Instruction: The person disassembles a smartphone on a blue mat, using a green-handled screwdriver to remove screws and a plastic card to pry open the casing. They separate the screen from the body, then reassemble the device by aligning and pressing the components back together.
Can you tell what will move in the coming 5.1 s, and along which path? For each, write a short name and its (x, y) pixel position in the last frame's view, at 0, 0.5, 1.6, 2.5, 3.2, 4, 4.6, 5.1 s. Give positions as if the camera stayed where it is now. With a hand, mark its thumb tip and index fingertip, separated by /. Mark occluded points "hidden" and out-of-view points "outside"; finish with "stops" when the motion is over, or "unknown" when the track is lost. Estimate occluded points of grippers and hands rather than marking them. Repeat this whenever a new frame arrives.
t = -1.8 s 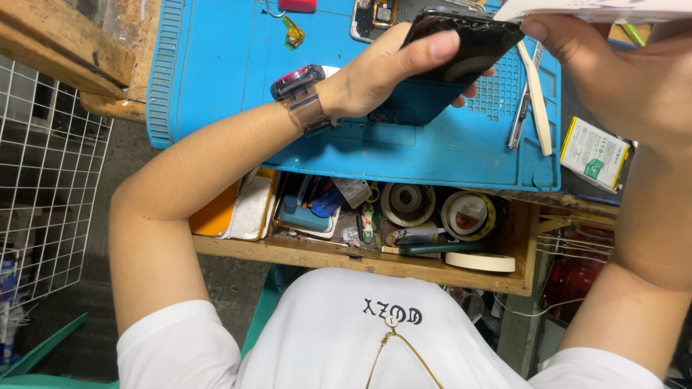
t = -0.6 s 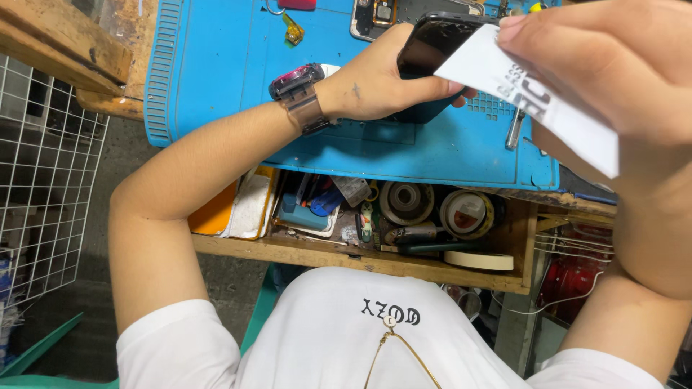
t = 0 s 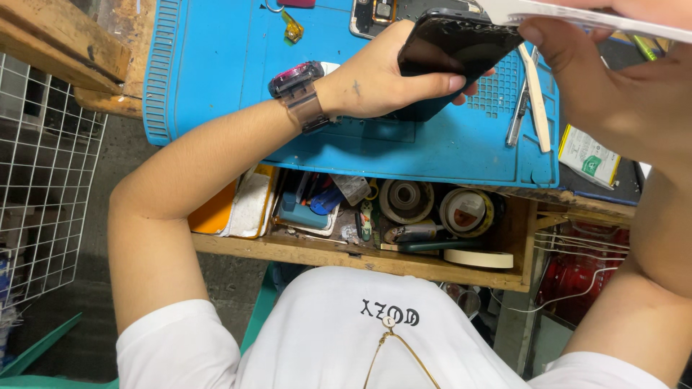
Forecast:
white printed plastic card: (589, 17) (588, 10) (580, 2) (535, 67) (557, 7) (479, 91) (581, 12) (593, 39)
cracked black phone screen: (450, 61) (453, 60) (450, 58) (438, 63) (447, 58) (419, 51) (443, 58) (427, 51)
dark phone body frame: (450, 57) (453, 56) (450, 55) (438, 59) (447, 55) (418, 48) (443, 55) (427, 51)
left hand: (459, 87)/(478, 63) (459, 86)/(480, 60) (456, 87)/(475, 67) (465, 87)/(472, 81) (457, 83)/(479, 64) (453, 89)/(467, 63) (455, 79)/(468, 69) (430, 12)/(469, 10)
right hand: (544, 62)/(545, 47) (538, 68)/(546, 43) (535, 23)/(498, 52) (512, 49)/(507, 29) (515, 38)/(506, 18) (470, 30)/(467, 19) (517, 21)/(526, 4) (546, 52)/(590, 30)

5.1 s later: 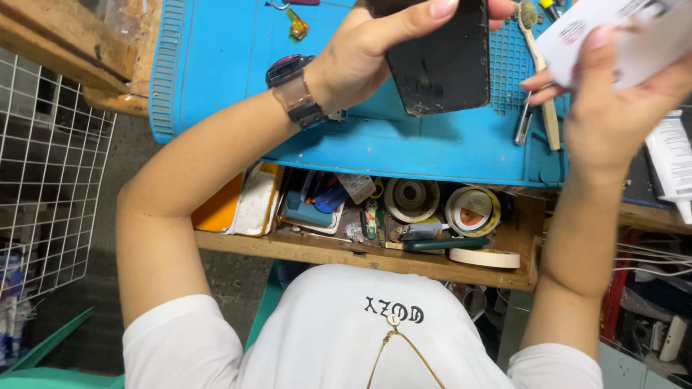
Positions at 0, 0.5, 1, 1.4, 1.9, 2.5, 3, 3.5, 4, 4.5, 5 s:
white printed plastic card: (611, 38) (518, 77) (572, 30) (527, 60) (686, 111) (654, 137) (654, 128) (655, 123) (670, 69) (671, 51) (654, 74)
cracked black phone screen: (438, 49) (456, 37) (500, 57) (497, 103) (488, 98) (490, 90) (489, 88) (488, 87) (488, 88) (486, 86) (481, 82)
dark phone body frame: (438, 49) (456, 37) (501, 54) (498, 99) (488, 93) (491, 85) (489, 83) (488, 82) (488, 83) (486, 81) (482, 77)
left hand: (442, 9)/(483, 7) (460, 19)/(499, 10) (406, 55)/outside (486, 121)/(514, 83) (452, 110)/(474, 96) (456, 93)/(509, 64) (451, 93)/(500, 68) (453, 92)/(498, 67) (453, 92)/(498, 64) (455, 87)/(501, 56) (452, 84)/(502, 46)
right hand: (561, 50)/(608, 28) (484, 103)/(506, 92) (552, 77)/(575, 62) (545, 116)/(545, 83) (663, 106)/(677, 100) (611, 105)/(646, 100) (598, 98)/(639, 97) (600, 101)/(640, 92) (603, 75)/(599, 80) (609, 80)/(643, 54) (585, 82)/(663, 76)

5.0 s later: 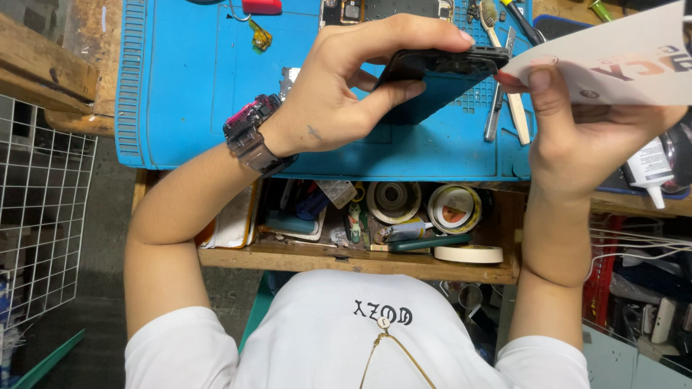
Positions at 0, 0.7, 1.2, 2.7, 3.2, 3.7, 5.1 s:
white printed plastic card: (605, 63) (550, 92) (540, 94) (485, 92) (473, 74) (469, 71) (508, 72)
cracked black phone screen: (438, 82) (431, 69) (434, 66) (418, 53) (401, 51) (379, 51) (399, 52)
dark phone body frame: (438, 78) (431, 66) (434, 63) (418, 51) (401, 49) (379, 49) (399, 50)
left hand: (412, 86)/(452, 47) (414, 76)/(447, 30) (412, 70)/(448, 21) (410, 55)/(419, 5) (389, 39)/outside (364, 34)/outside (388, 56)/outside
right hand: (542, 74)/(614, 64) (499, 82)/(513, 78) (483, 77)/(492, 71) (439, 101)/(460, 103) (431, 100)/(448, 80) (424, 99)/(441, 79) (448, 74)/(459, 78)

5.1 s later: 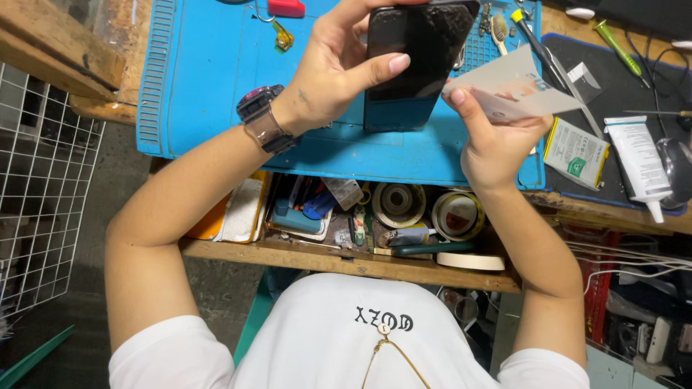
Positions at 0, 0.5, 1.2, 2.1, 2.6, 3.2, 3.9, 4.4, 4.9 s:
white printed plastic card: (511, 89) (522, 79) (523, 77) (528, 74) (508, 80) (478, 80) (468, 69) (476, 75) (473, 76)
cracked black phone screen: (413, 65) (417, 68) (414, 67) (415, 68) (413, 66) (412, 67) (382, 60) (383, 64) (386, 72)
dark phone body frame: (413, 63) (417, 66) (414, 65) (415, 66) (413, 64) (412, 65) (382, 60) (383, 64) (386, 72)
left hand: (402, 68)/(408, 11) (409, 72)/(417, 15) (407, 66)/(402, 4) (409, 69)/(408, 17) (411, 69)/(410, 7) (405, 67)/(409, 17) (353, 2)/outside (341, 7)/outside (347, 15)/outside
right hand: (456, 88)/(466, 93) (462, 93)/(470, 88) (463, 91)/(483, 85) (473, 69)/(487, 71) (453, 84)/(480, 83) (439, 105)/(453, 98) (447, 101)/(440, 98) (453, 105)/(448, 102) (449, 108)/(442, 105)

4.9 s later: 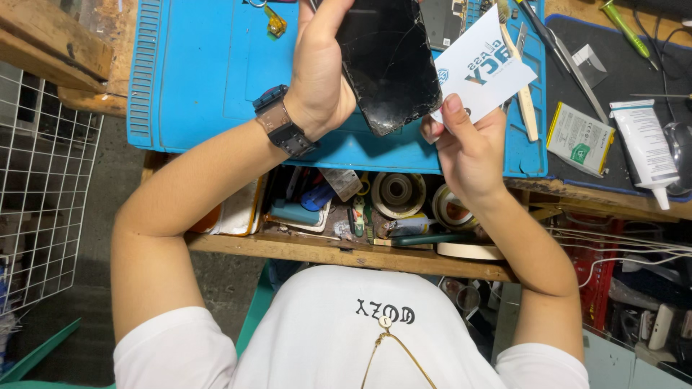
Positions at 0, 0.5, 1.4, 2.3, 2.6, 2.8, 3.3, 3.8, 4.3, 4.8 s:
white printed plastic card: (483, 67) (483, 59) (482, 59) (519, 59) (471, 45) stops
cracked black phone screen: (387, 59) (389, 63) (391, 60) (377, 60) (381, 61) (385, 59) (434, 61) (466, 74) (468, 81) (483, 74)
dark phone body frame: (387, 59) (389, 63) (391, 60) (374, 60) (379, 61) (381, 59) (426, 57) (456, 71) (440, 56) (429, 43)
left hand: outside outside outside outside outside (367, 13)/outside (445, 123)/(436, 19) (435, 149)/(493, 6) (431, 130)/outside (422, 109)/outside
right hand: (454, 97)/(445, 94) (465, 88)/(457, 89) (468, 73)/(454, 76) (482, 85)/(478, 82) (488, 83)/(550, 34) (404, 156)/(452, 40) (403, 144)/(431, 59) (407, 153)/(440, 61) (419, 151)/(440, 74) (427, 148)/(452, 55)

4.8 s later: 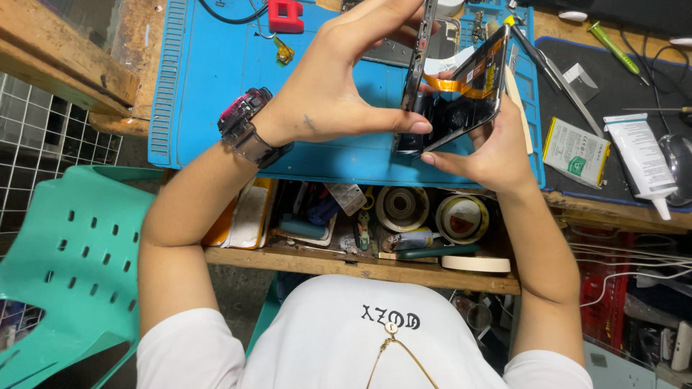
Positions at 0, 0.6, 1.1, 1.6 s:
dark phone body frame: (416, 67) (402, 62) (396, 59) (390, 56)
left hand: (414, 125)/outside (407, 117)/outside (396, 112)/(403, 8) (390, 110)/(393, 20)

